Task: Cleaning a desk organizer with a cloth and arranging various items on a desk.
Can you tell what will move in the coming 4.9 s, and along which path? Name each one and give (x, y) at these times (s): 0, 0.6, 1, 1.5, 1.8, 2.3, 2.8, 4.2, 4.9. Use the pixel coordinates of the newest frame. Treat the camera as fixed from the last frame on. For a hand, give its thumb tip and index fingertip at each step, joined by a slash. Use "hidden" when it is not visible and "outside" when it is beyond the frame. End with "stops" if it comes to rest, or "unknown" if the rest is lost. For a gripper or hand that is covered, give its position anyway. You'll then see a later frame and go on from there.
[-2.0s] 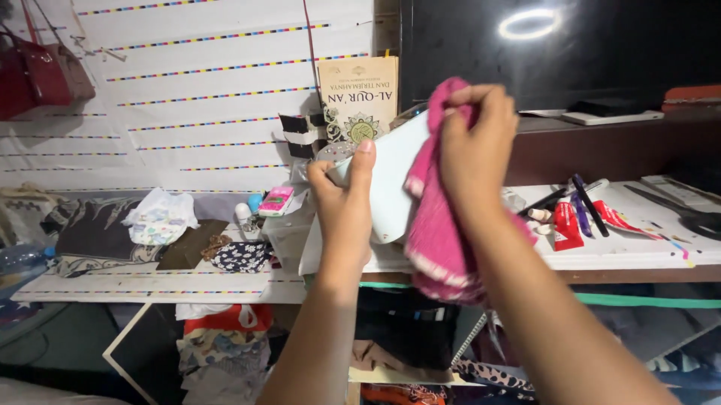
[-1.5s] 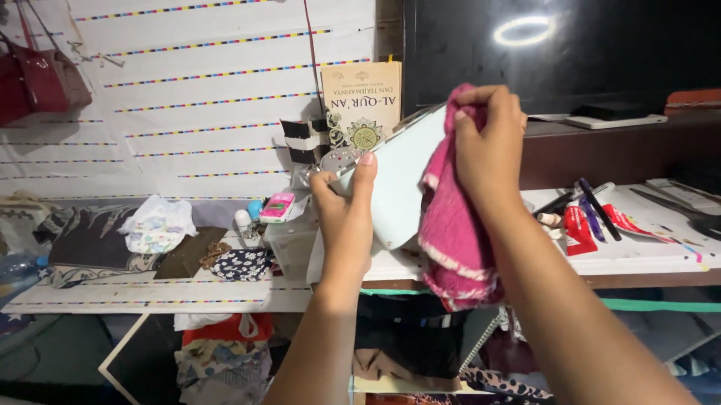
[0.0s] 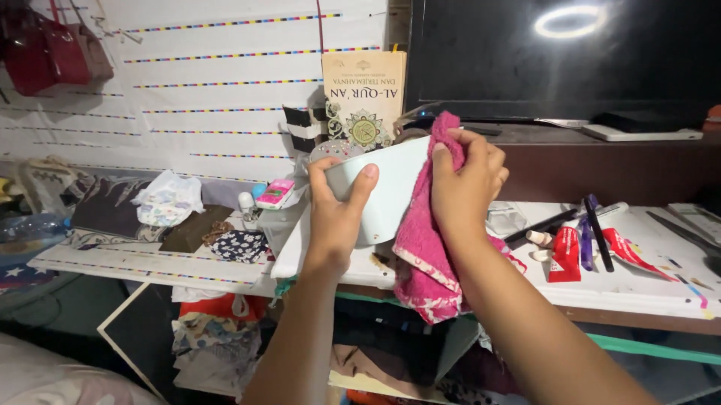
pale mint desk organizer: (394, 186) (380, 183) (384, 173) (397, 179) (392, 171) (401, 177) (402, 179) stops
pink cloth: (430, 239) (422, 243) (412, 256) (422, 260) (425, 273) (426, 264) stops
left hand: (379, 165)/(341, 159) (370, 168)/(330, 163) (344, 160)/(326, 161) (328, 163)/(332, 167) (349, 158)/(328, 163) (371, 162)/(328, 164) (381, 169)/(337, 159) (388, 174)/(332, 156) (388, 176)/(333, 156)
right hand: (440, 149)/(452, 136) (422, 160)/(434, 135) (379, 197)/(362, 174) (391, 195)/(363, 177) (384, 215)/(367, 233) (398, 194)/(369, 159) (407, 187)/(389, 149) (393, 198)/(374, 162) (396, 201)/(374, 164)

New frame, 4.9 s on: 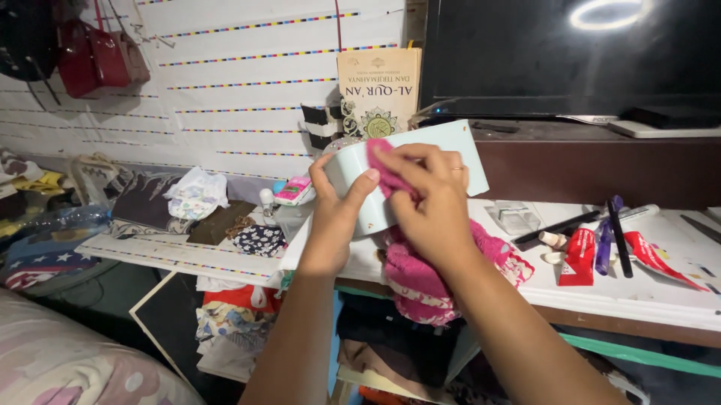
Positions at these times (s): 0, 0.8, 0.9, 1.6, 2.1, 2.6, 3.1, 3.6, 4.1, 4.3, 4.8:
pink cloth: (426, 259) (423, 259) (425, 257) (427, 252) (426, 260) (426, 261) (427, 243) (430, 247) (426, 247) (423, 243) (428, 247)
left hand: (385, 168)/(336, 150) (383, 170)/(339, 150) (383, 172)/(339, 151) (385, 171)/(340, 149) (384, 169)/(340, 149) (383, 172)/(340, 151) (388, 177)/(342, 151) (393, 183)/(347, 151) (389, 178)/(342, 150) (389, 176)/(341, 147) (391, 182)/(345, 149)
right hand: (399, 196)/(376, 157) (397, 195)/(378, 153) (418, 181)/(409, 139) (425, 174)/(427, 141) (398, 203)/(371, 163) (404, 202)/(372, 163) (448, 179)/(453, 138) (462, 185)/(473, 141) (451, 188)/(449, 145) (450, 181)/(453, 136) (459, 182)/(465, 139)

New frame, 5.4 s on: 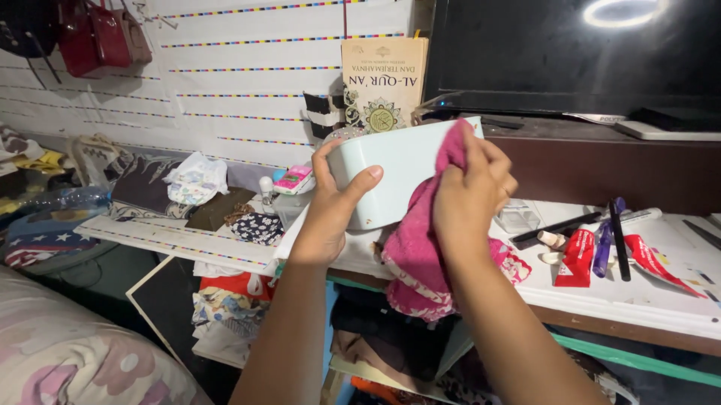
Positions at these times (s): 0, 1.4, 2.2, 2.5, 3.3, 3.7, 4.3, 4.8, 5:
pink cloth: (424, 239) (423, 253) (422, 255) (422, 244) (423, 259) (421, 242) (425, 241) (424, 253) (425, 242)
right hand: (450, 177)/(455, 131) (418, 185)/(403, 138) (417, 181)/(410, 136) (437, 170)/(457, 128) (393, 202)/(380, 148) (441, 174)/(449, 132) (456, 181)/(466, 133) (433, 185)/(409, 133) (460, 179)/(470, 130)

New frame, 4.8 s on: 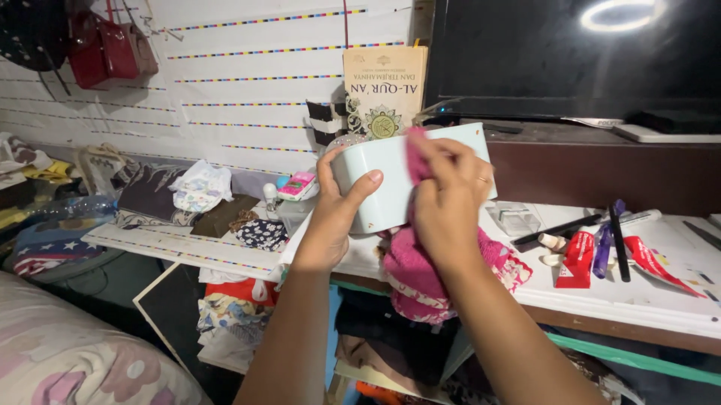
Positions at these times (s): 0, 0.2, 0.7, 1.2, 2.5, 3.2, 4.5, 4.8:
right hand: (433, 188)/(410, 137) (460, 181)/(469, 134) (454, 184)/(453, 135) (421, 184)/(395, 150) (441, 172)/(448, 141) (453, 169)/(476, 136) (450, 181)/(455, 135) (426, 188)/(412, 137)

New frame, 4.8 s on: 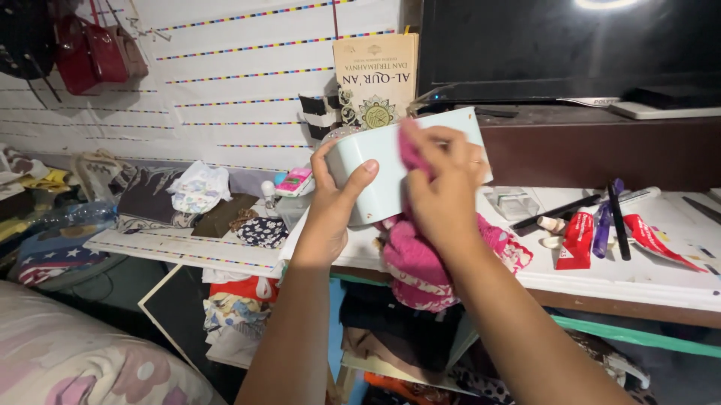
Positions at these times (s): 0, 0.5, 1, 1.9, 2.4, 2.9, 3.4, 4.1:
right hand: (420, 176)/(403, 124) (448, 164)/(464, 120) (454, 171)/(454, 126) (424, 169)/(415, 126) (453, 166)/(462, 124) (447, 166)/(435, 126) (401, 180)/(373, 145) (416, 174)/(393, 133)

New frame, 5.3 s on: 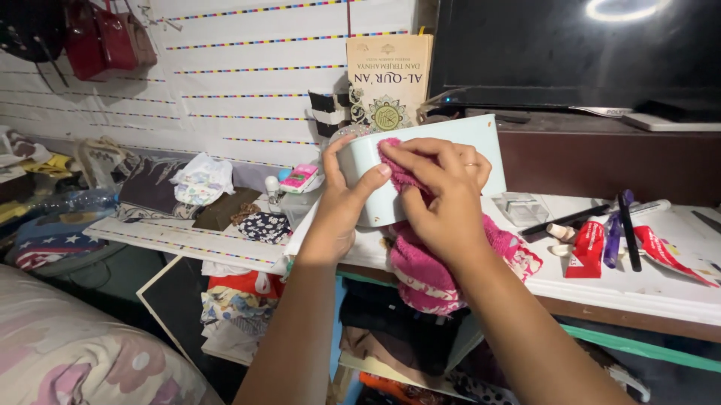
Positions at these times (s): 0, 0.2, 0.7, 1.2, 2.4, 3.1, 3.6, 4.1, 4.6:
pale mint desk organizer: (422, 170) (420, 170) (421, 168) (422, 168) (403, 171) (381, 146) (390, 146) (380, 157) (363, 157)
pink cloth: (433, 252) (431, 241) (431, 249) (432, 249) (436, 254) (472, 230) (478, 222) (468, 219) (446, 225)
left hand: (396, 165)/(355, 130) (399, 167)/(356, 130) (395, 163)/(353, 130) (396, 164)/(353, 131) (355, 149)/(333, 146) (352, 117)/(341, 119) (353, 99)/(357, 113) (353, 111)/(356, 121) (338, 107)/(344, 115)
right hand: (406, 190)/(383, 151) (451, 169)/(451, 127) (409, 184)/(388, 142) (414, 179)/(395, 135) (407, 188)/(376, 156) (372, 174)/(353, 182) (367, 157)/(360, 155) (382, 149)/(372, 138) (378, 144)/(372, 132)

